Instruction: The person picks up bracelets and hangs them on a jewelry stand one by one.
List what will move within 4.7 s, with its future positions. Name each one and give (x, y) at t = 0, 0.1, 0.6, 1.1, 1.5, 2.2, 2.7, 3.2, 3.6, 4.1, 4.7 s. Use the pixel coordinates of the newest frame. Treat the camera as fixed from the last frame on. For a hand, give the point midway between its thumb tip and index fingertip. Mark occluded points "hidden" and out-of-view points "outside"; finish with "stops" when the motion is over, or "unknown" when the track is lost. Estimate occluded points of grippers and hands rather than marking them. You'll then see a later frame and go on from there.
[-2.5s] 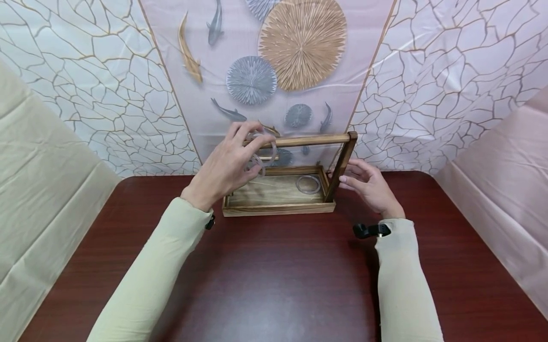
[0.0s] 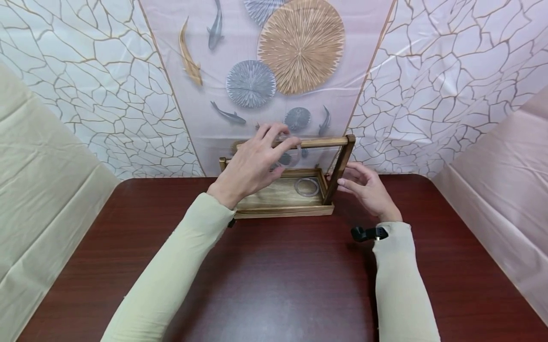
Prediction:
translucent pale pink bangle: (287, 150) (288, 151) (293, 151) (294, 151) (296, 151) (305, 151) (310, 151) stops
left hand: (296, 154) (298, 154) (302, 153) (303, 152) (305, 153) (313, 151) (317, 151) (322, 152) (326, 153) (327, 152) (317, 155)

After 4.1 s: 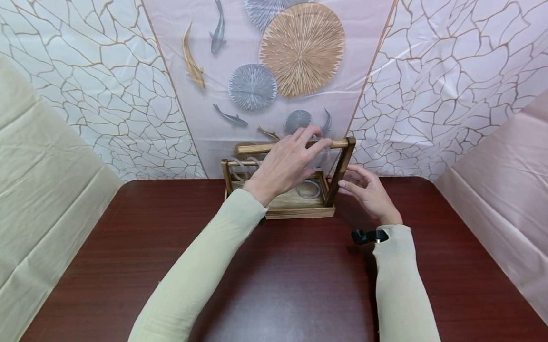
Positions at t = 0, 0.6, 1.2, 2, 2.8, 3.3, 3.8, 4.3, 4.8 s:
left hand: (327, 154) (318, 157) (308, 163) (308, 179) (308, 189) (308, 190) (314, 191) stops

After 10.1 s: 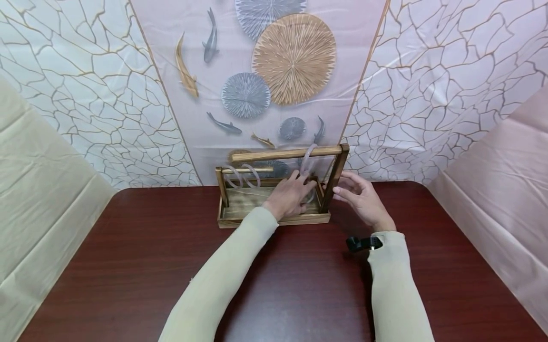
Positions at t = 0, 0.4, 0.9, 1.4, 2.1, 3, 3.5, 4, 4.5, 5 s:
translucent pale gray bangle: (303, 194) (303, 194) (301, 195) (297, 197) (295, 199) (290, 200) (288, 200) (281, 201) (275, 200) (268, 199)
left hand: (317, 194) (315, 194) (313, 196) (310, 199) (308, 201) (302, 202) (301, 202) (293, 202) (286, 202) (280, 202)

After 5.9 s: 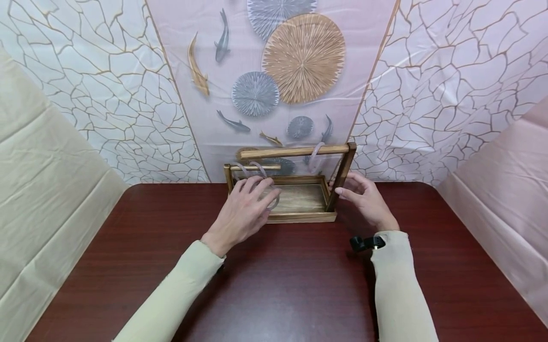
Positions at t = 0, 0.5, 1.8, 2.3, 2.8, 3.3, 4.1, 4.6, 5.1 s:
translucent pale gray bangle: (266, 197) (259, 196) (245, 185) (242, 181) (242, 176) (242, 171) (249, 167) (255, 166) (263, 165)
left hand: (279, 199) (272, 197) (259, 186) (256, 181) (258, 175) (258, 169) (265, 164) (269, 162) (276, 161)

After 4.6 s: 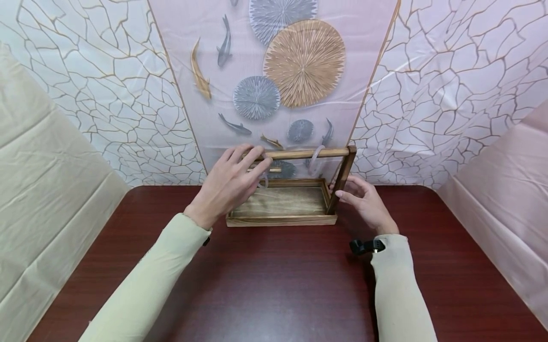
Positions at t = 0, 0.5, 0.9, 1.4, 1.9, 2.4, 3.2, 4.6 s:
translucent pale gray bangle: (256, 168) (264, 167) (271, 166) (275, 165) (280, 164) (288, 164) (295, 163) (292, 162)
left hand: (270, 164) (277, 164) (283, 165) (288, 164) (292, 163) (297, 163) (305, 165) (303, 166)

